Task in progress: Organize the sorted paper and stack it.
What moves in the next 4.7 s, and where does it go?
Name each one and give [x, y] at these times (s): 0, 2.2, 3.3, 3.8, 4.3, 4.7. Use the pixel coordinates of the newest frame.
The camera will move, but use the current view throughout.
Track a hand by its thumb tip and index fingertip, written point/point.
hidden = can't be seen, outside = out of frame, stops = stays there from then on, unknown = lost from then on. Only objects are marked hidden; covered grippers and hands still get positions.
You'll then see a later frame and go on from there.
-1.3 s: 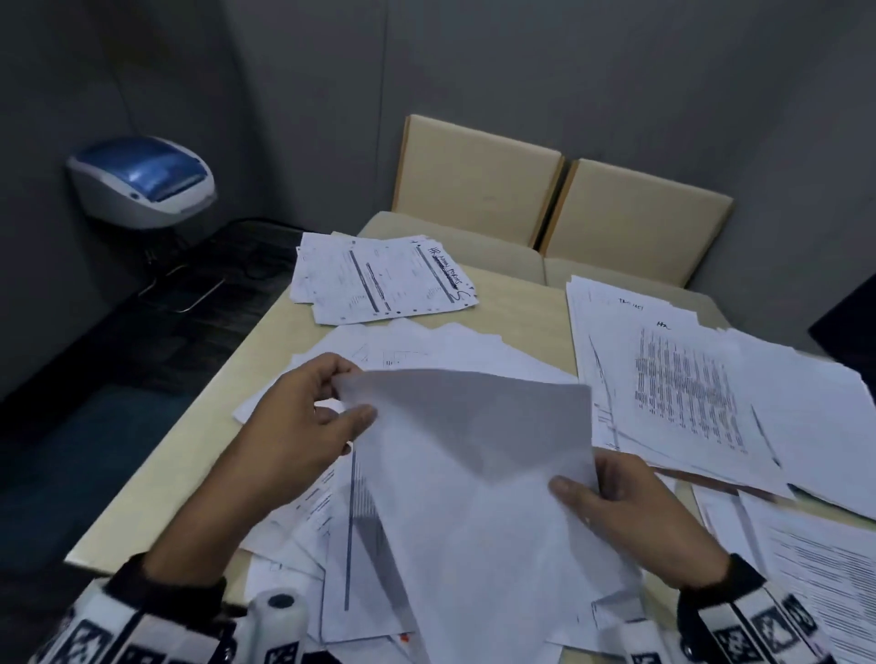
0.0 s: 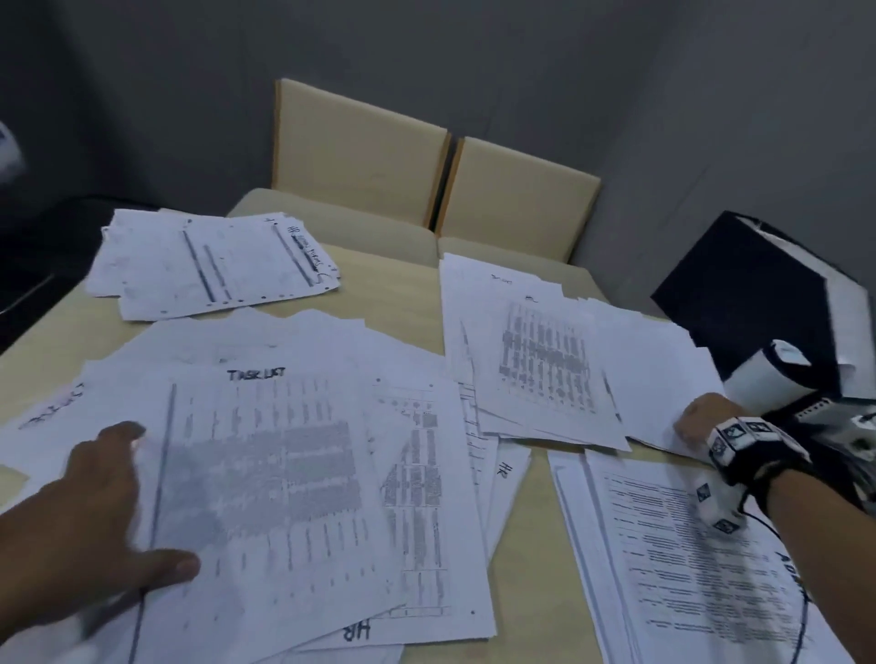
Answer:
blank white sheet: [657, 376] [665, 416] stops
printed sheets labeled TASKLIST: [260, 500] [470, 475] [497, 438] [505, 446] [793, 568] [731, 587]
left hand: [171, 596]/[143, 465] [294, 490]/[266, 438] [362, 510]/[405, 460] [245, 559]/[254, 466] [231, 604]/[237, 497] [233, 593]/[226, 494]
right hand: [678, 422]/[693, 424] [468, 480]/[477, 487] [498, 470]/[492, 441] [546, 443]/[545, 472] [775, 587]/[765, 587] [779, 619]/outside

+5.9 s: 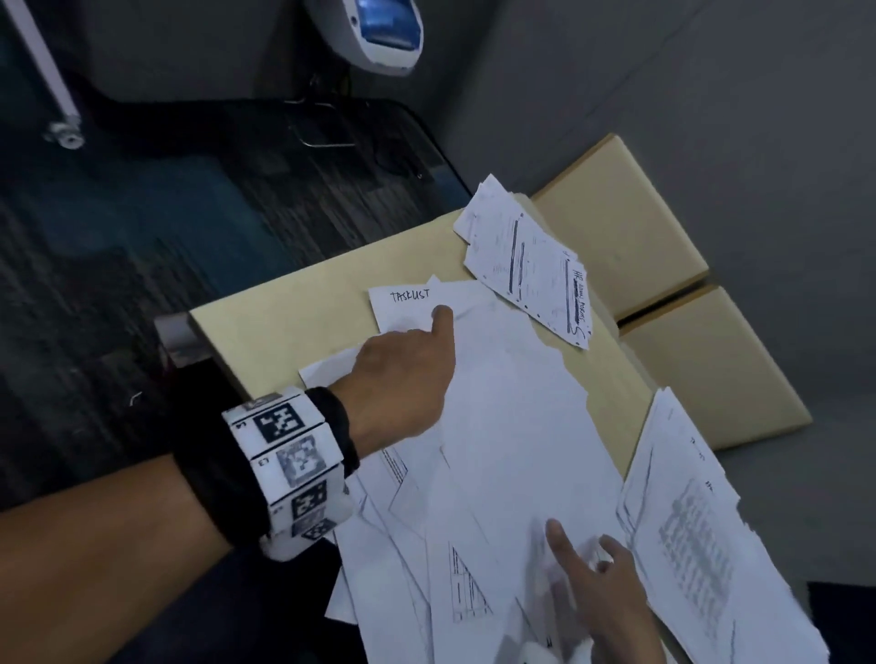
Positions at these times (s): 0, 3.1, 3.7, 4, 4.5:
blank white sheets: [513, 445] hidden outside stops
printed sheets labeled IT LOGS: [518, 656] [518, 656] [529, 517] [565, 558] [619, 585]

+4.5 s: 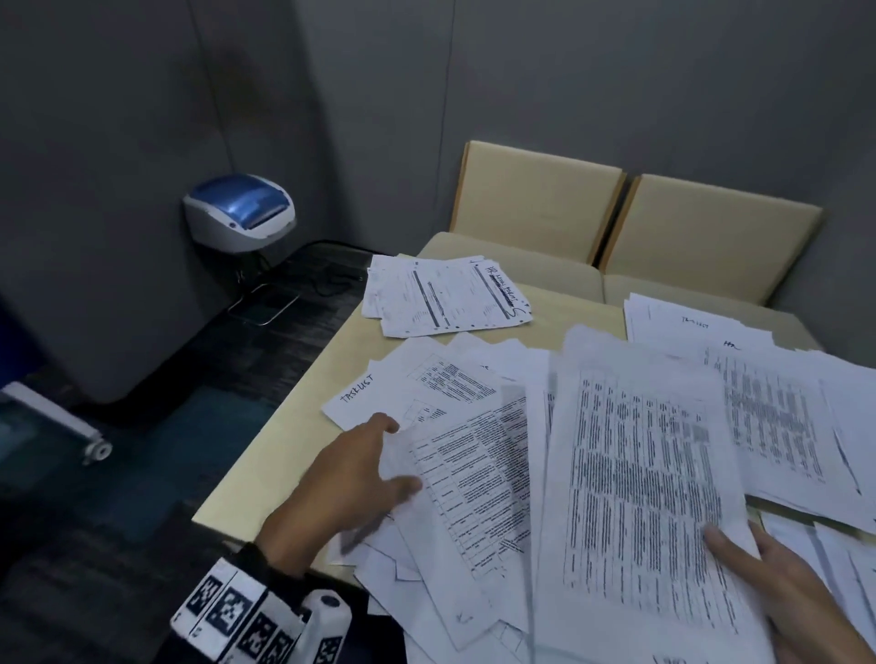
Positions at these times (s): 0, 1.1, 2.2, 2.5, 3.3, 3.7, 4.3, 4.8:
printed sheets labeled IT LOGS: [643, 493] [623, 527] [634, 472] [717, 384] [795, 419] stops
printed sheets labeled HR: hidden [461, 451] [461, 451] [461, 451] [461, 451] [441, 499] [463, 436] [555, 435]
left hand: [417, 483]/[399, 431] [481, 565]/[465, 502] [575, 482]/[580, 445] [543, 525]/[514, 455] [440, 515]/[444, 449] [377, 505]/[351, 417] [376, 447]/[328, 385] [379, 498]/[348, 422]
right hand: [703, 523]/[701, 512] [689, 545]/[693, 528] [704, 562]/[704, 517] [806, 468]/[787, 445] [670, 421]/[685, 402] [501, 491]/[510, 395] [540, 421]/[546, 414] [637, 441]/[635, 439]

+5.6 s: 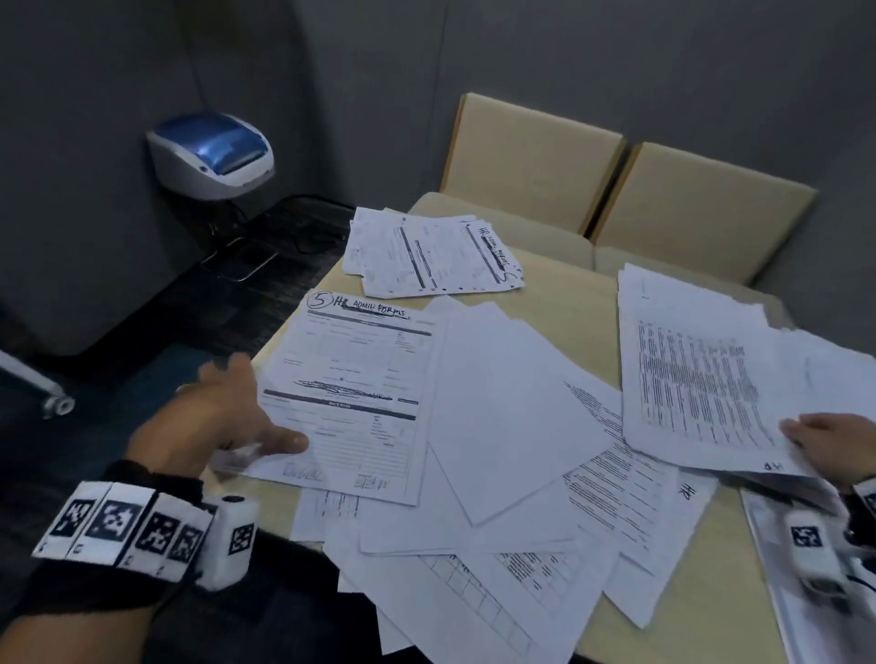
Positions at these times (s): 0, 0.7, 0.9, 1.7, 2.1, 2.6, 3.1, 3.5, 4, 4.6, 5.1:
form marked with circled 5: [349, 394] [338, 269] [407, 199] [421, 252] stops
small blank white sheet: [513, 411] [513, 411] [513, 411] [513, 411] [513, 411] [521, 397] [610, 373] outside outside outside outside
blank white sheets: [438, 520] [438, 520] [438, 520] [438, 520] [438, 520] [438, 520] [438, 520] [438, 520] [438, 520] [479, 434] [463, 415]
left hand: [306, 450]/[242, 383] [259, 266]/[252, 266] [326, 204]/[323, 199] [393, 241]/[358, 208] [449, 407]/[424, 352] [445, 497]/[432, 381] [456, 502]/[437, 381] [432, 513]/[400, 425] [460, 519]/[447, 404] [473, 536]/[479, 475] [466, 539]/[489, 473]
right hand: [775, 415]/[789, 448] [539, 458]/[547, 415] [537, 463]/[547, 413] [536, 479]/[572, 419] [536, 482]/[584, 419] [549, 448]/[587, 403] [643, 396]/[690, 359] outside outside [746, 454]/[762, 443] [496, 461]/[508, 425]

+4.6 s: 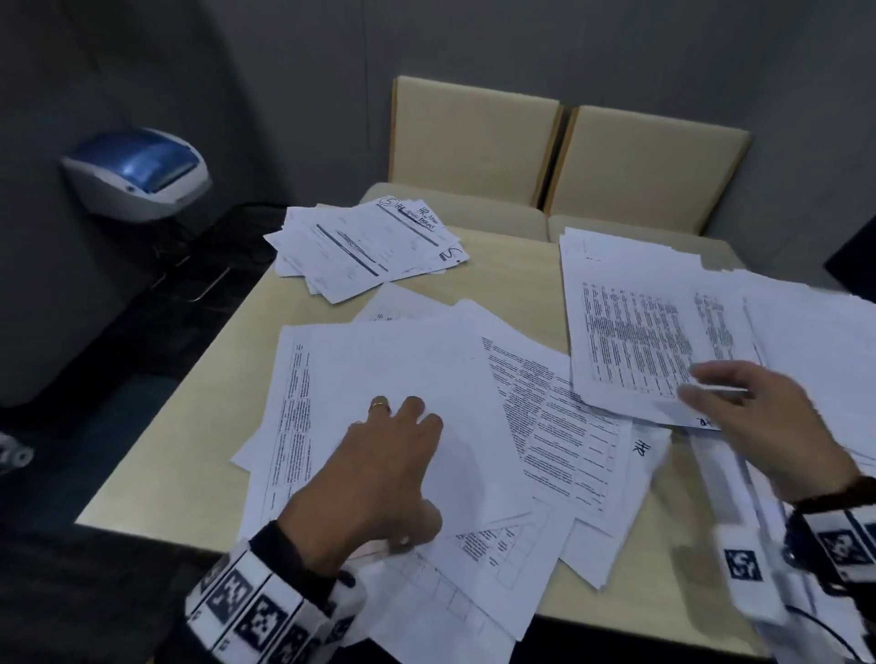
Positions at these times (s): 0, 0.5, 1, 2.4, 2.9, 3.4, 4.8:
blank white sheets: [418, 418] [394, 402] [465, 360] hidden outside [620, 347] [620, 347]
printed table sheet: hidden hidden [344, 434] [407, 412] [383, 415] [364, 418] [305, 417]
left hand: [424, 519]/[424, 458] [419, 523]/[438, 454] [389, 387]/[389, 376] [354, 392]/[351, 375] unknown
right hand: [683, 395]/[698, 382] [444, 441]/[456, 404] [589, 379]/[580, 395] unknown

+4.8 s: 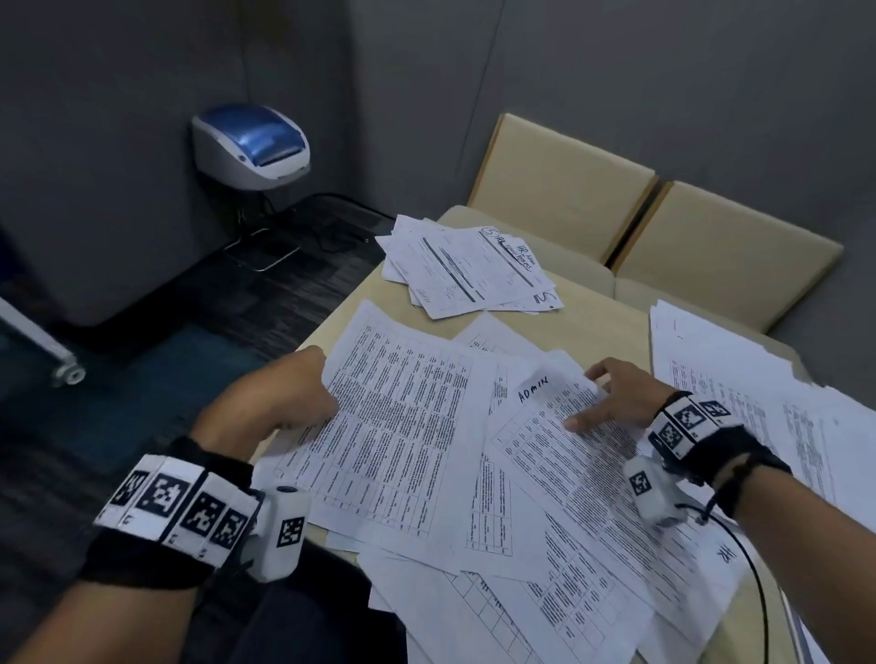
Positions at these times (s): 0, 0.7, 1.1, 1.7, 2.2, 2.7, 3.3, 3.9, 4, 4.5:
printed table sheet: [397, 424] [411, 424] [428, 363] [441, 358] [581, 154] hidden hidden hidden hidden hidden
printed sheets labeled ADMIN: [589, 472] [554, 424] [477, 519] [479, 510] [532, 324] [553, 367] [697, 407] outside outside outside
left hand: [328, 400]/[320, 383] [375, 399]/[354, 377] [422, 423]/[367, 380] [436, 438]/[371, 363] [459, 331]/[462, 313] [488, 361]/[482, 338] [532, 408]/[529, 388] [517, 590]/[511, 509] [502, 588]/[512, 515] [540, 561]/[555, 497]
right hand: [562, 430]/[585, 385] [583, 355]/[589, 367] [495, 413]/[534, 379] [484, 402]/[502, 387] [623, 269]/[640, 252] [608, 384]/[621, 347] [727, 483]/[721, 466] outside outside [788, 638]/[839, 614]

